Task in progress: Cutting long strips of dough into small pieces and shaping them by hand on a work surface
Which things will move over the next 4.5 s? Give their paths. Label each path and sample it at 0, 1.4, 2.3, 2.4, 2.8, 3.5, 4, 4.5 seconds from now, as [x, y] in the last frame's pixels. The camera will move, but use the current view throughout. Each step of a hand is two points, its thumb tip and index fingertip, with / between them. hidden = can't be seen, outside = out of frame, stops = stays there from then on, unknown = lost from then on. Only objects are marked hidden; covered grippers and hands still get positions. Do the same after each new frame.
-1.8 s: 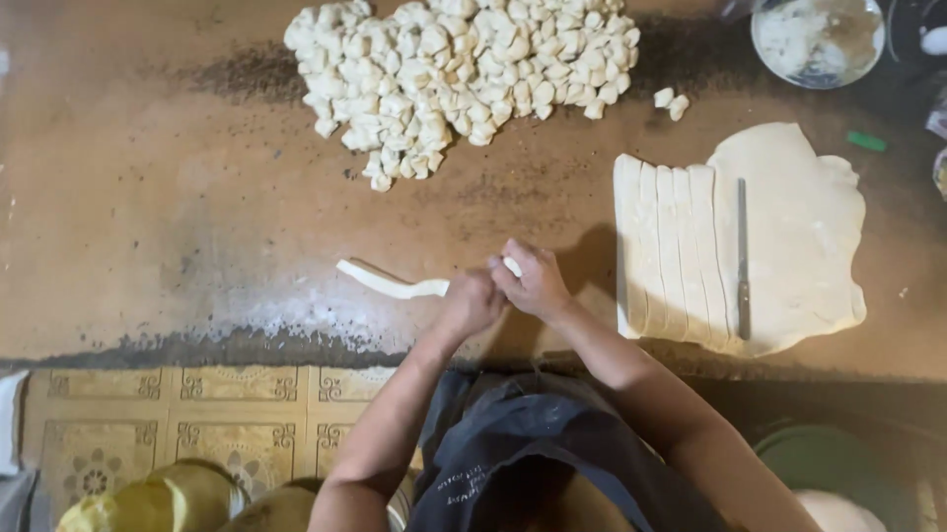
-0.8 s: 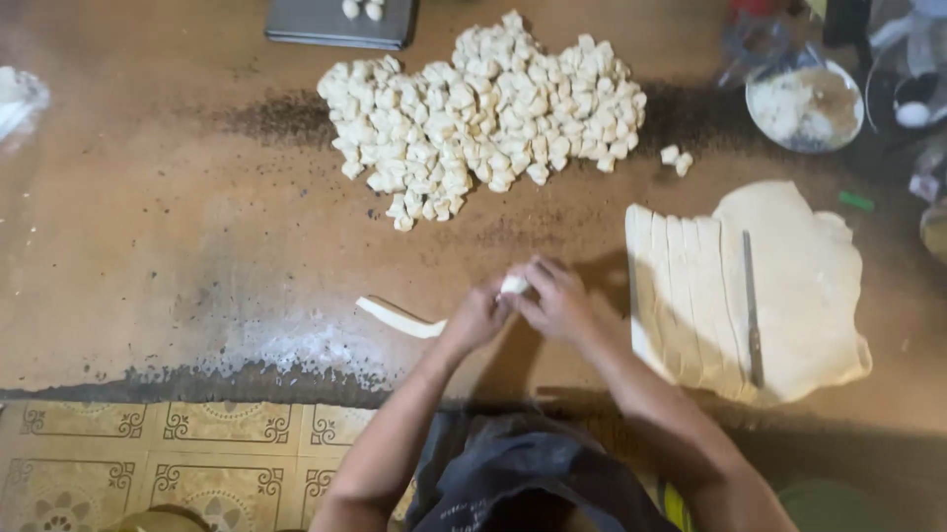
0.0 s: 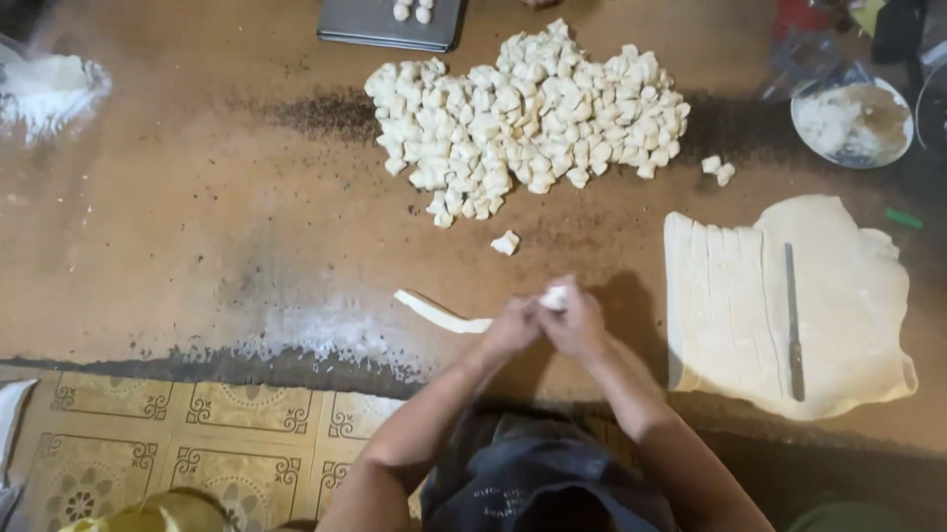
long dough strip: [473, 325] [466, 315] [410, 286] [411, 301] [428, 294] [532, 286] [530, 309] [544, 309]
left hand: [545, 303]/[545, 309] [535, 321]/[547, 315] [472, 294]/[489, 246] [481, 288]/[493, 264] [497, 307]/[501, 272] [525, 317]/[539, 272] [543, 324]/[555, 317] [549, 321]/[552, 320]
right hand: [538, 302]/[550, 279] [544, 296]/[553, 274] [465, 284]/[468, 274] [474, 278]/[478, 267] [494, 301]/[508, 272] [530, 313]/[539, 288] [542, 293]/[561, 281] [540, 286]/[561, 288]

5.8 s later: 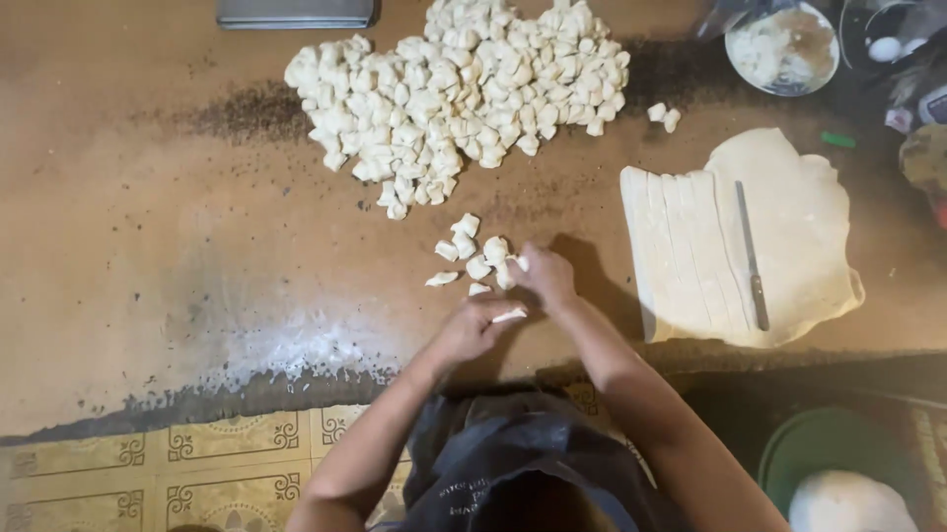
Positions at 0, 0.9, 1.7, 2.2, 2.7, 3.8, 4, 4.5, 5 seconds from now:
long dough strip: [506, 315] [497, 261] hidden hidden hidden hidden hidden hidden hidden
long dough strip: [641, 254] [641, 254] [641, 254] [634, 237] [650, 271] [387, 331] [395, 330] [348, 323] [361, 337]
handful of small dough pieces: [473, 254] [473, 254] [499, 192] hidden hidden hidden hidden hidden hidden
left hand: [511, 308]/[519, 290] [488, 283]/[494, 262] [489, 232]/[484, 193] [625, 299]/[624, 277] [600, 284]/[606, 274] [484, 280]/[474, 259] [484, 310]/[476, 313] [450, 276]/[458, 260] [452, 296]/[456, 238]
right hand: [503, 262]/[523, 256] [487, 273]/[491, 269] [511, 226]/[517, 167] [615, 172]/[626, 158] [680, 248]/[681, 243] [469, 284]/[463, 262] [473, 279]/[487, 277] [435, 274]/[433, 257] [445, 294]/[454, 285]

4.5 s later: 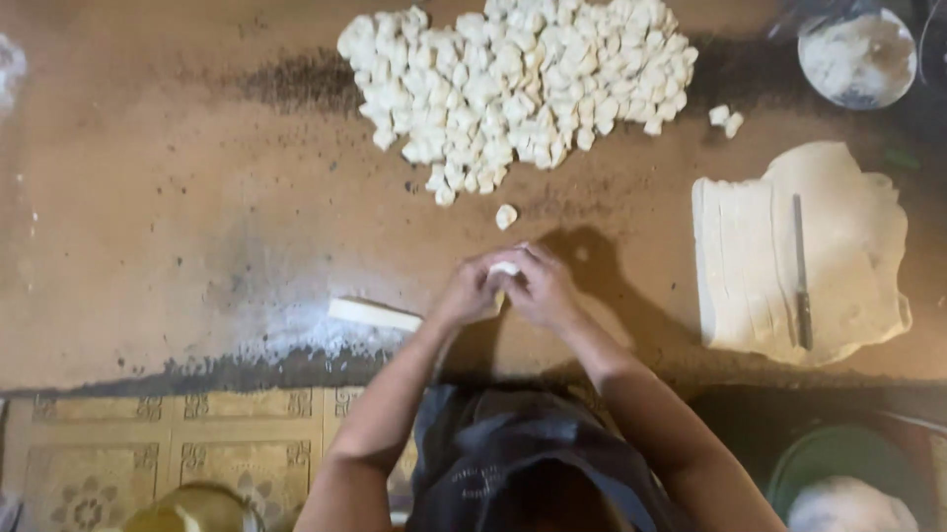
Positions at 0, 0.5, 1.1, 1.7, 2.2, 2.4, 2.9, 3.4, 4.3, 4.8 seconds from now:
long dough strip: [402, 319] [421, 338] [399, 340] [362, 319] [355, 328] [365, 331] [393, 323] [364, 315] [369, 318] [349, 308]
left hand: [508, 282]/[518, 267] [510, 303]/[525, 247] [477, 313]/[489, 249] [440, 292]/[439, 281] [451, 309]/[455, 296] [447, 301]/[448, 241] [472, 329]/[472, 286] [442, 317]/[457, 292] [445, 295]/[441, 300] [407, 307]/[423, 259]
right hand: [497, 280]/[497, 263] [506, 301]/[515, 293] [481, 304]/[481, 283] [438, 261]/[441, 258] [450, 263]/[464, 229] [440, 298]/[444, 289] [474, 312]/[485, 286] [444, 287]/[463, 264] [435, 288]/[440, 281] [410, 303]/[418, 299]

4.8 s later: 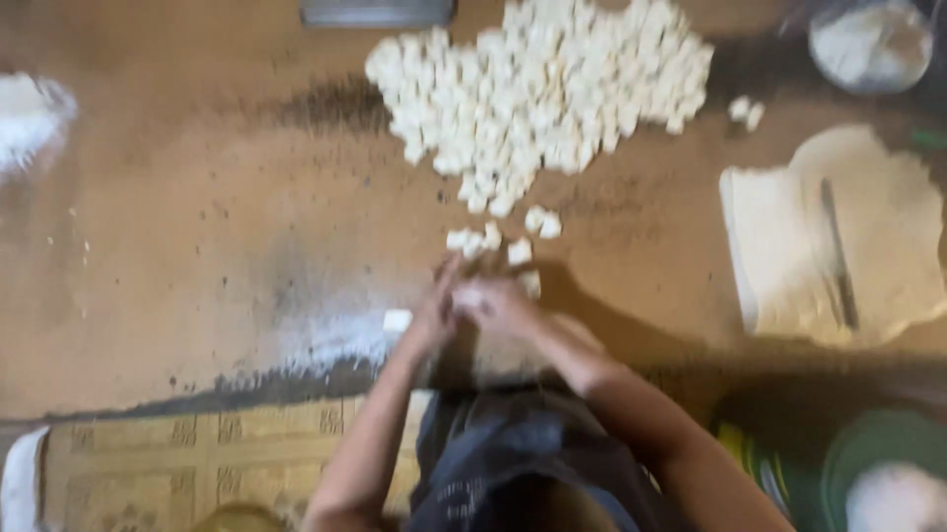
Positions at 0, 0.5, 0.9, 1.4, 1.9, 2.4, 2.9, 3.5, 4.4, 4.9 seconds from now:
long dough strip: [402, 319] [457, 311] [509, 339] [509, 305] [480, 277] [506, 294] [553, 283] [555, 286] hidden hidden
left hand: [454, 317]/[468, 268] [455, 317]/[463, 264] [513, 330]/[511, 325] [510, 315]/[509, 319] [484, 289]/[497, 264] [488, 307]/[511, 241] [568, 296]/[563, 283] [571, 305]/[576, 284] [498, 269]/[500, 230] [574, 263]/[569, 229]
right hand: [461, 311]/[468, 306] [460, 306]/[472, 283] [507, 293]/[523, 283] [495, 296]/[510, 276] [472, 286]/[476, 275] [494, 299]/[497, 274] [554, 300]/[552, 257] [558, 301]/[554, 259] [528, 273]/[538, 220] [546, 181]/[539, 182]

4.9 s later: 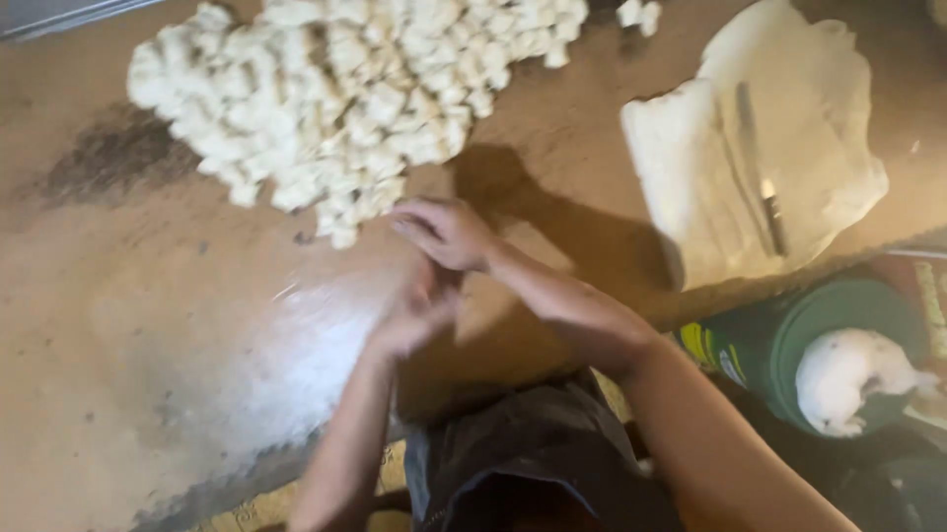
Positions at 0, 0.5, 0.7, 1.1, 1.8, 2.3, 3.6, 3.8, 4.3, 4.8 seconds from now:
long dough strip: [653, 192] [622, 266] [757, 285] [539, 332] [393, 388] [465, 329] [394, 360] [387, 363] [396, 344] [414, 342]
left hand: [473, 296]/[458, 254] [595, 261]/[622, 271] [680, 303]/[686, 268] [490, 376]/[499, 330] [507, 343]/[517, 324] [558, 315]/[560, 311] [501, 365]/[491, 355] [467, 349]/[483, 298] [479, 314]/[475, 260] [525, 306]/[527, 291]
right hand: [409, 214]/[402, 213] [648, 267]/[649, 261] [851, 289]/[909, 272] [686, 305]/[689, 306] [486, 365]/[481, 340] [531, 267]/[546, 247] [487, 317]/[499, 274] [460, 354]/[458, 339] [484, 309]/[486, 267] [485, 267]/[495, 240]

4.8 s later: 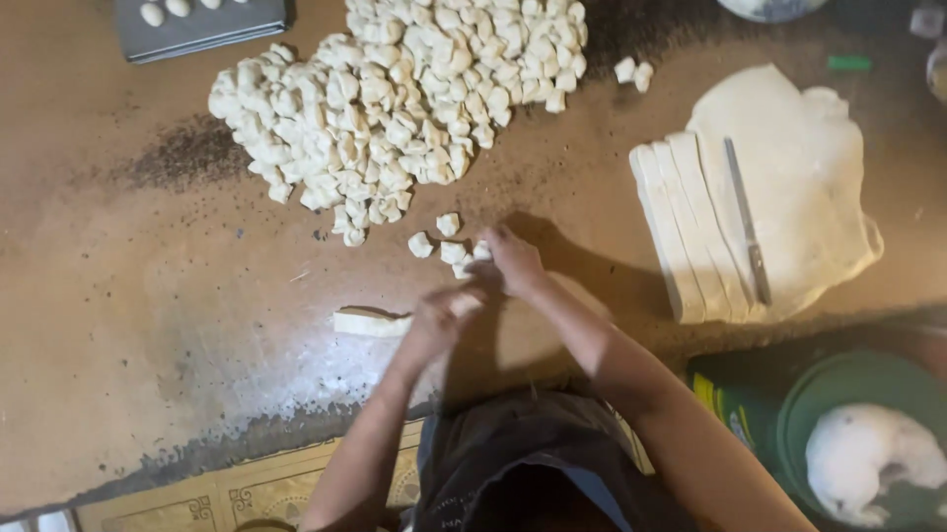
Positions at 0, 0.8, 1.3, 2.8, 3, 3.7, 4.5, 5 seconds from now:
long dough strip: [388, 325] [324, 341] [366, 356] [334, 329] [378, 336] [427, 339] [436, 328] [447, 368]
left hand: [488, 306]/[493, 294] [383, 347]/[392, 336] [431, 369]/[433, 355] [396, 328]/[394, 297] [432, 340]/[438, 329] [435, 346]/[437, 349] [455, 348]/[455, 320] [456, 364]/[456, 354]
right hand: [466, 273]/[479, 251] [329, 347]/[326, 320] outside [395, 330]/[399, 320] [415, 312]/[427, 299] [426, 301]/[441, 299] [478, 320]/[471, 273] [467, 298]/[481, 285]

